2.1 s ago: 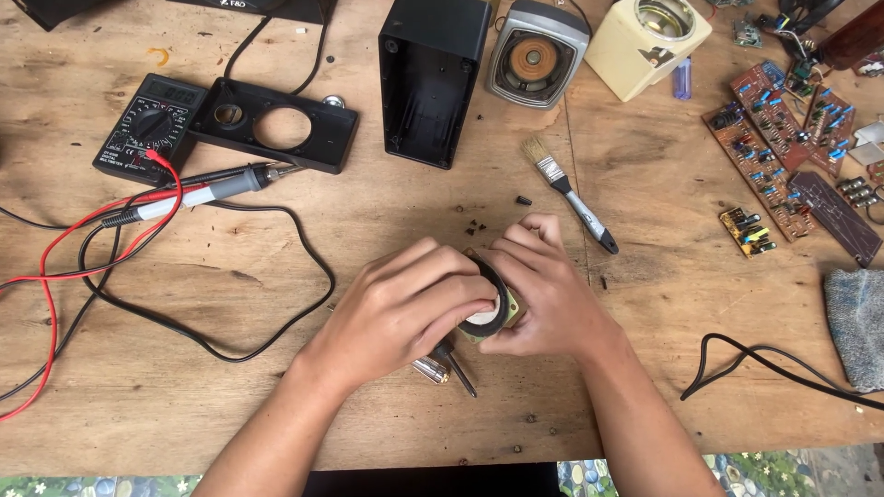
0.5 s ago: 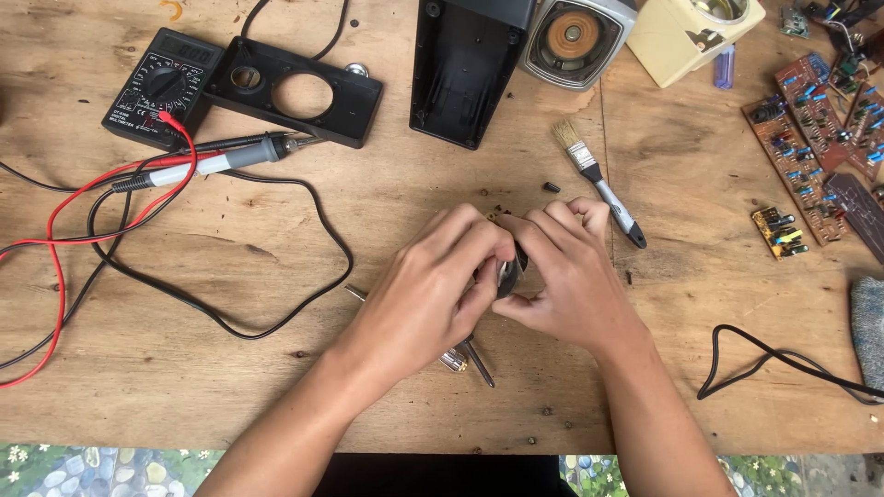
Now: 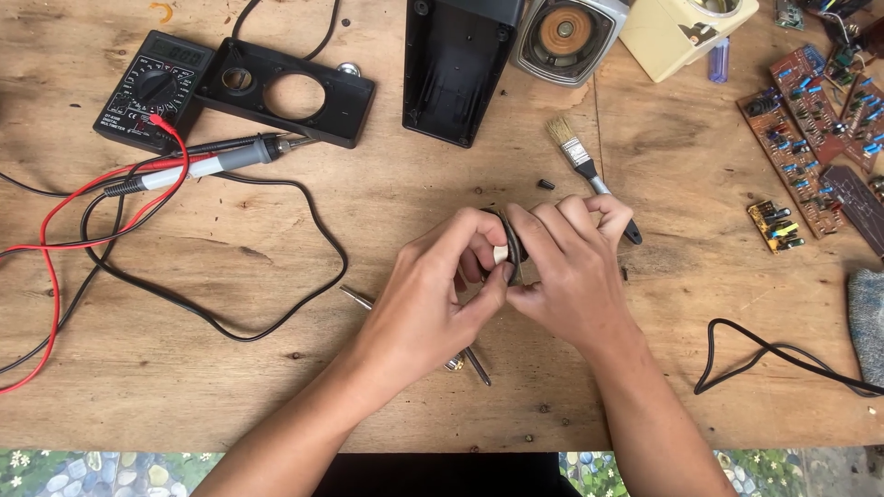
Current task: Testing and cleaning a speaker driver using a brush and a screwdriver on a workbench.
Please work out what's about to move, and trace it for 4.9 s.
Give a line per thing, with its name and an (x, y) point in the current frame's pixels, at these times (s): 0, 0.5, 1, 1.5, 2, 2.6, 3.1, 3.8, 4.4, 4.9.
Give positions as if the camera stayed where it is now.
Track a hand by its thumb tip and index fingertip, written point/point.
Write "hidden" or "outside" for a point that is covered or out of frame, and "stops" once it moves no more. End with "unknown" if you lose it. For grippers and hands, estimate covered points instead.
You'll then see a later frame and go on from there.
small speaker driver with cream cone and black rim: (510, 248) (508, 258) (507, 249) (516, 246) (516, 251) (521, 255) (513, 258) (526, 284) (510, 265) (518, 277)
left hand: (501, 278)/(503, 248) (476, 280)/(498, 271) (491, 269)/(501, 258) (504, 278)/(493, 265) (472, 274)/(503, 260) (485, 266)/(497, 271) (461, 279)/(478, 272) (502, 308)/(497, 296) (501, 264)/(494, 267) (500, 285)/(496, 289)
right hand: (512, 253)/(510, 213) (484, 281)/(501, 220) (486, 262)/(512, 214) (491, 263)/(513, 219) (492, 295)/(507, 228) (502, 304)/(501, 250) (489, 303)/(522, 251) (521, 317)/(537, 296) (553, 228)/(480, 211) (557, 225)/(490, 228)

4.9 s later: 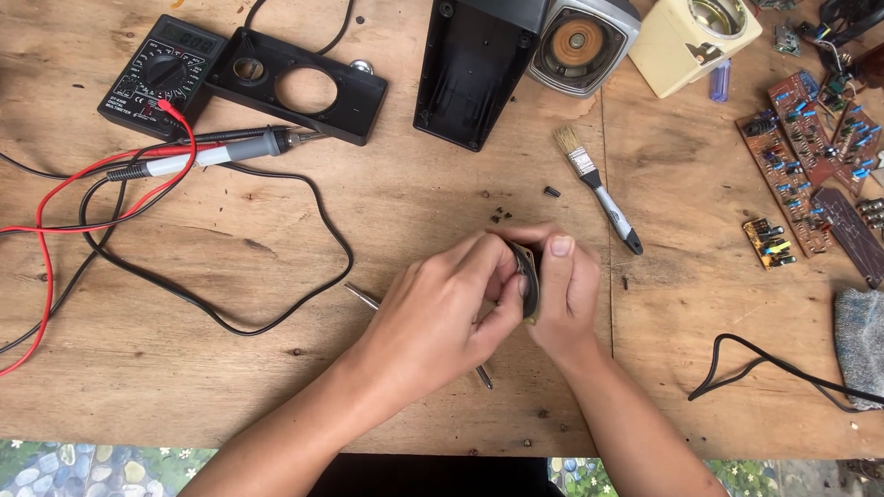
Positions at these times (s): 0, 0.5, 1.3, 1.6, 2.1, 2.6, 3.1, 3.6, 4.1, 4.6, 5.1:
small speaker driver with cream cone and black rim: (525, 280) (528, 281) (538, 279) (541, 279) (527, 270) (539, 274) (566, 244) (581, 242) (599, 243) (598, 246) (573, 271)
left hand: (508, 287)/(504, 291) (506, 285)/(501, 294) (532, 295)/(500, 296) (528, 296)/(502, 301) (517, 270)/(498, 275) (524, 284)/(508, 301) (530, 269)/(517, 293) (535, 278)/(550, 255) outside (622, 366)/(628, 224) (519, 251)/(597, 238)
right hand: (566, 231)/(497, 230) (563, 225)/(496, 232) (568, 224)/(508, 240) (574, 221)/(513, 239) (558, 231)/(505, 224) (575, 233)/(521, 233) (623, 227)/(583, 204) (642, 225)/(600, 202) (649, 231)/(609, 201) (628, 242)/(611, 201) (664, 242)/(542, 219)

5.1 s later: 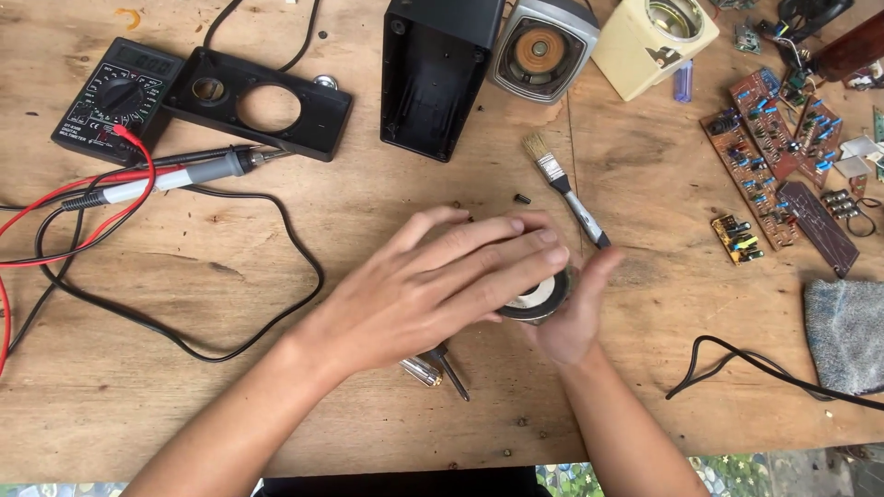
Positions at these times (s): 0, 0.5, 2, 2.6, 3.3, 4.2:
small speaker driver with cream cone and black rim: (533, 286) (523, 272) (502, 249) (503, 246) (492, 247) (497, 259)
left hand: (480, 267)/(551, 254) (497, 280)/(507, 286) (488, 275)/(484, 265) (487, 271)/(479, 263) (477, 268)/(472, 267) (486, 289)/(481, 289)
right hand: (618, 253)/(503, 233) (610, 261)/(502, 229) (549, 253)/(506, 203) (537, 259)/(529, 204) (524, 264)/(532, 232) (528, 278)/(540, 258)

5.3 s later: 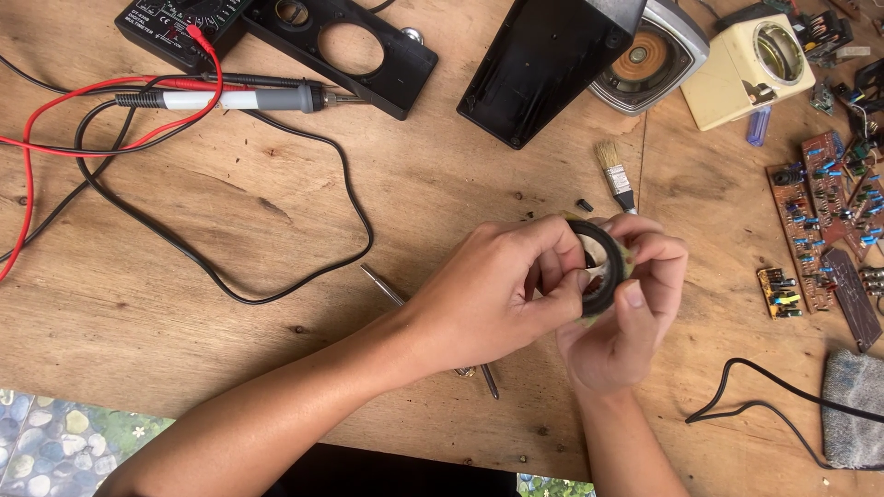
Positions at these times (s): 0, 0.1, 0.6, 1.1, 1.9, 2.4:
small speaker driver with cream cone and black rim: (593, 268) (586, 266) (594, 269) (598, 274) (612, 263) (564, 266)
left hand: (569, 289)/(568, 285) (568, 287)/(562, 278) (590, 285)/(557, 268) (587, 275)/(566, 291) (582, 258)/(584, 243) (576, 240)/(578, 207)
right hand: (623, 290)/(630, 266) (610, 283)/(620, 262) (617, 305)/(630, 283) (626, 311)/(638, 291) (675, 279)/(667, 249) (581, 260)/(572, 219)

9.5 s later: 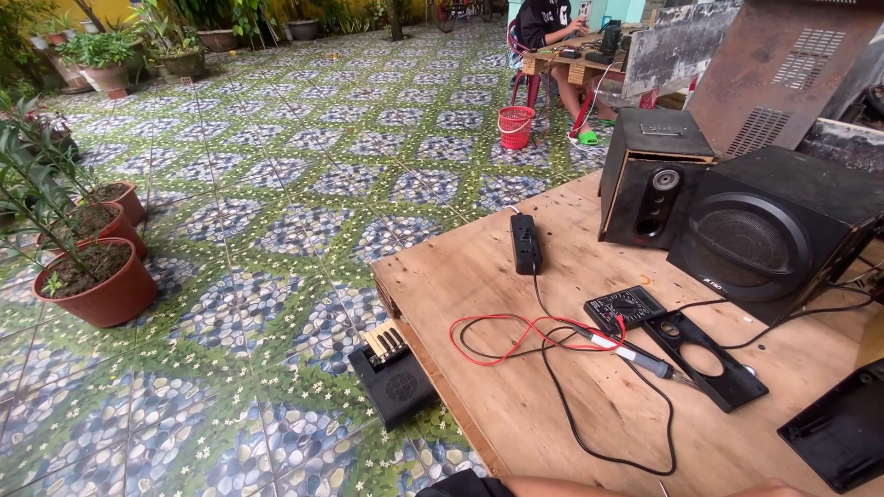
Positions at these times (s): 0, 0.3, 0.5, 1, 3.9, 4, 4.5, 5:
small speaker driver with cream cone and black rim: hidden hidden hidden outside outside outside (825, 432) (861, 489)

